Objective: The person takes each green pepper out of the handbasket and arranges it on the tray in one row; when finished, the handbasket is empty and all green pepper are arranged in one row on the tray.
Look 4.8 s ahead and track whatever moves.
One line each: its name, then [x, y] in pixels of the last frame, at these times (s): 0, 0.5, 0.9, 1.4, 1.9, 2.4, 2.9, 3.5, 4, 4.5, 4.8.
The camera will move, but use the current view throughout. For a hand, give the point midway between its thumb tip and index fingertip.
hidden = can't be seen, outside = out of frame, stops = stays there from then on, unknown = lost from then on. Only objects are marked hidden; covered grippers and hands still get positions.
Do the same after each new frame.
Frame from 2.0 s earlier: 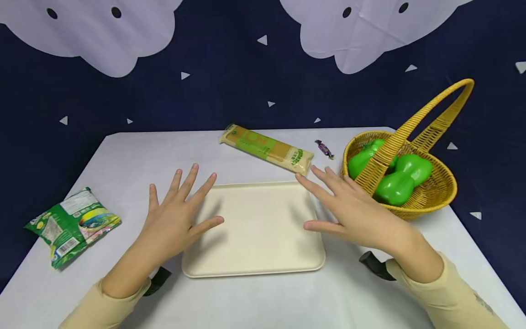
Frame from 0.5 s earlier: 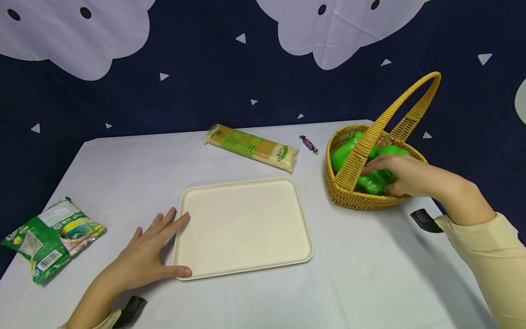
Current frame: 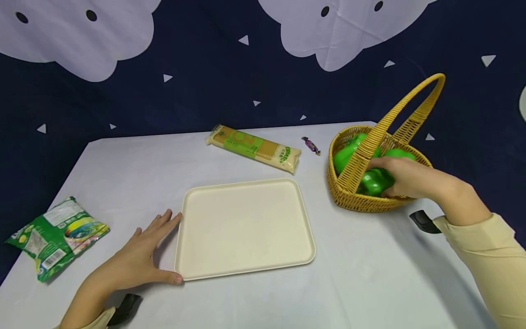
green bell pepper: [376, 182] [376, 182] [376, 182] [375, 182] [379, 181] [385, 178] [395, 173] [387, 180] [349, 182] [311, 196] [291, 200]
right hand: [375, 183] [376, 182] [377, 183] [377, 182] [382, 179] [390, 177] [406, 174] [399, 182] [360, 187] [319, 197] [300, 200]

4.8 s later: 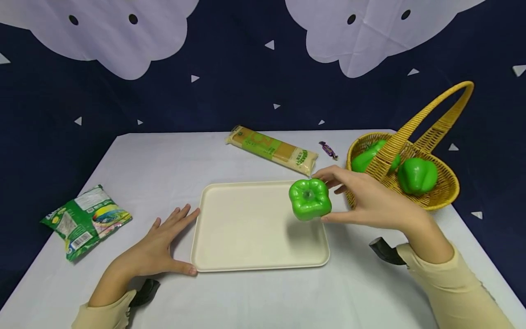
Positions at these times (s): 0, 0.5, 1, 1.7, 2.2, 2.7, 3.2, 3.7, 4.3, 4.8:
green bell pepper: [310, 199] [270, 191] [241, 188] [216, 193] [213, 193] stops
right hand: [318, 200] [279, 192] [248, 188] [222, 193] [218, 192] [216, 196] [216, 195] [226, 187] [258, 182] [304, 188]

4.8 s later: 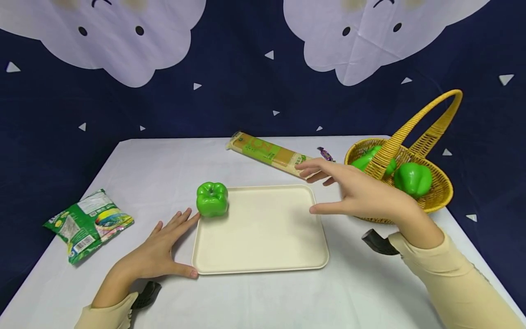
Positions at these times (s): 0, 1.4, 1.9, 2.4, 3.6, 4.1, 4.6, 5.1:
green bell pepper: [363, 164] [363, 164] [363, 164] [360, 170] [361, 171] [370, 173] [379, 175] [388, 178]
right hand: [303, 190] [394, 166] [366, 173] stops

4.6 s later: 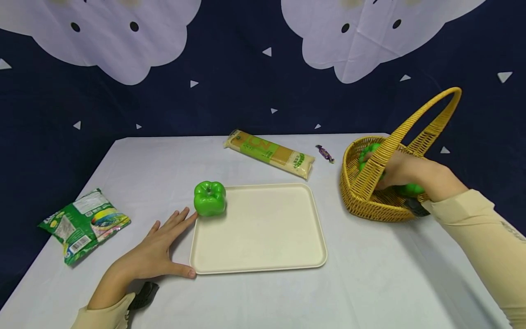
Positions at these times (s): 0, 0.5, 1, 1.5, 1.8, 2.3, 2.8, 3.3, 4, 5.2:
green bell pepper: [377, 174] [387, 176] [396, 175] [408, 180] [410, 181] [403, 187] [402, 190] [374, 191] [325, 189] [268, 185]

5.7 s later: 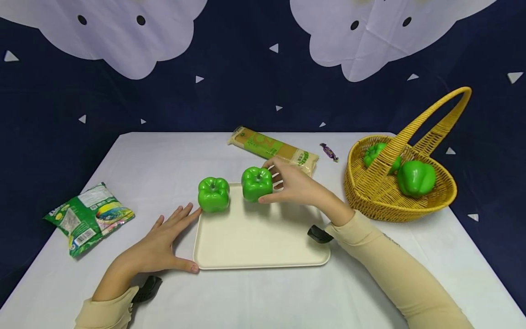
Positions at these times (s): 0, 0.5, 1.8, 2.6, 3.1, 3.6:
green bell pepper: [257, 184] [249, 191] stops
right hand: [262, 185] [254, 193] [251, 189] [288, 176] [347, 179] [417, 173]

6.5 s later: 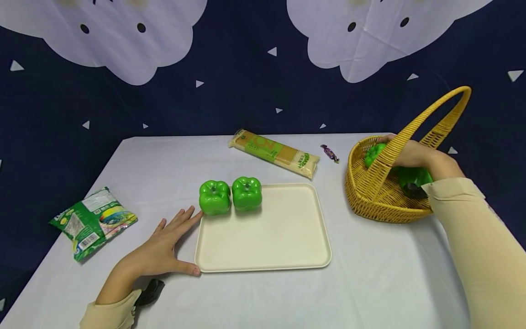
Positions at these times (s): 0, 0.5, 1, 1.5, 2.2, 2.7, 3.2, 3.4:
green bell pepper: hidden hidden [383, 154] [391, 157] [404, 155] [423, 152] [442, 152] [448, 152]

